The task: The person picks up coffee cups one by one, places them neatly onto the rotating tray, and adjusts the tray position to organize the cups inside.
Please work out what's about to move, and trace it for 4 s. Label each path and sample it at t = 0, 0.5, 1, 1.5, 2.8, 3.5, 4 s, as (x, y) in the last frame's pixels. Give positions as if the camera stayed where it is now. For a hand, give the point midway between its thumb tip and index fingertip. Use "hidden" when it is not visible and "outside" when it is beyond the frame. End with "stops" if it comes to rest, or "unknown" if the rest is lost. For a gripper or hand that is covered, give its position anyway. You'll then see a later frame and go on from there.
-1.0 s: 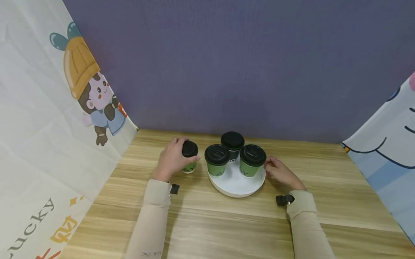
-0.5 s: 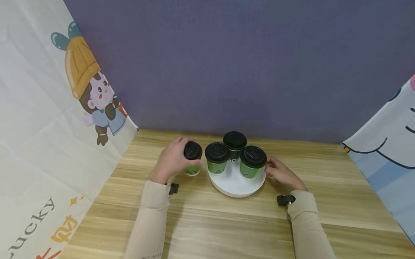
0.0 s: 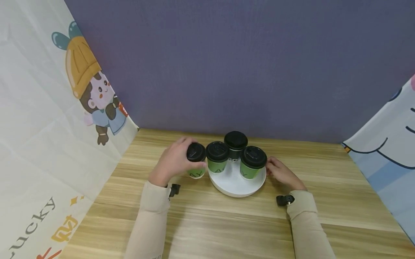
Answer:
small green coffee cup with black lid: (196, 160) (201, 162) (206, 164) (211, 165) (229, 163) (229, 168) (231, 168)
left hand: (203, 154) (209, 156) (213, 157) (219, 158) (236, 160) (237, 164) (239, 164)

